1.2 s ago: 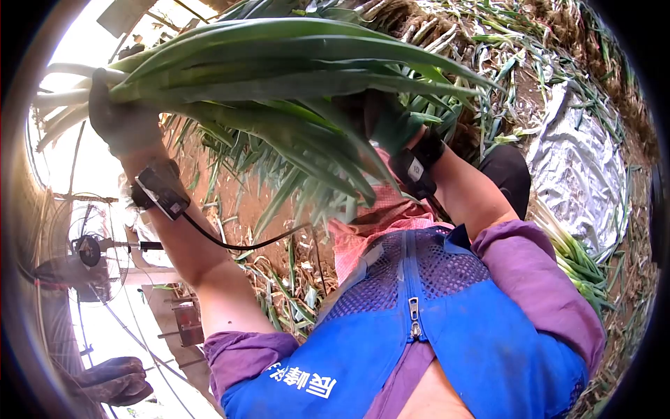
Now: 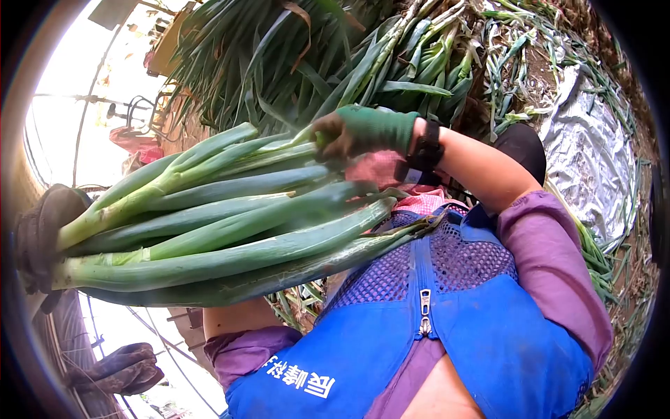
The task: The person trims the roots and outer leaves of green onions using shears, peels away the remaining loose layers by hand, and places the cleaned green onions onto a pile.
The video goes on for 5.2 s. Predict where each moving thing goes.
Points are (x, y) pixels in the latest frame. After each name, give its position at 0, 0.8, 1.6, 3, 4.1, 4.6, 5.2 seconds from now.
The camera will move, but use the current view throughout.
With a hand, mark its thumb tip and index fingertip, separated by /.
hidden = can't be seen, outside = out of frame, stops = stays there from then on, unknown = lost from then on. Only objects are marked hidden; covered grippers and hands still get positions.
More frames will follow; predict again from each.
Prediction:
bunch of green onions: (178, 228) (185, 208) (192, 200) (207, 224) (198, 193) (136, 173) (159, 134)
torn green onion leaf tips: hidden hidden hidden hidden (389, 132) (546, 73) hidden
left hand: (98, 132)/(112, 113) (89, 147)/(94, 138) (206, 94)/(198, 94) (56, 284)/(51, 267) (57, 230)/(61, 190) (54, 208)/(65, 205) (144, 75)/(151, 90)
right hand: (324, 158)/(313, 146) (284, 164)/(280, 157) (291, 131)/(284, 125) (344, 178)/(344, 179) (370, 105)/(362, 98) (585, 69)/(578, 69) (543, 31)/(561, 25)

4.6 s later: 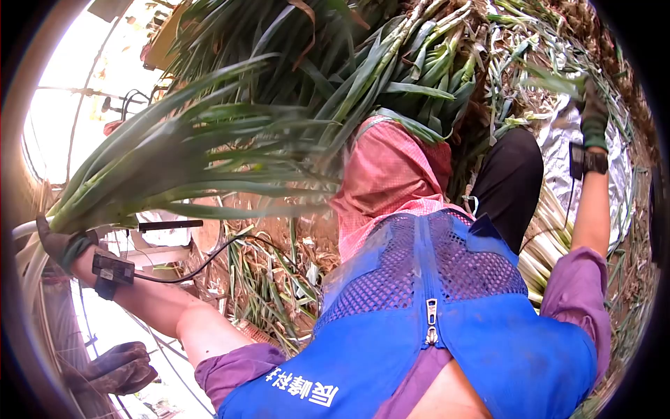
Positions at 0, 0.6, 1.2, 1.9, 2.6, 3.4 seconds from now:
bunch of green onions: (126, 176) (148, 139) (464, 153) (565, 151) (555, 311) (557, 290)
left hand: (43, 213)/(55, 209) (134, 71)/(141, 87) (486, 160)/(488, 153) (575, 140)/(573, 110) (513, 99)/(510, 85) (482, 157)/(476, 160)
right hand: (592, 81)/(585, 80) (553, 40)/(571, 35) (493, 125)/(486, 102) (615, 166)/(619, 159) (543, 298)/(537, 296) (544, 273)/(531, 276)

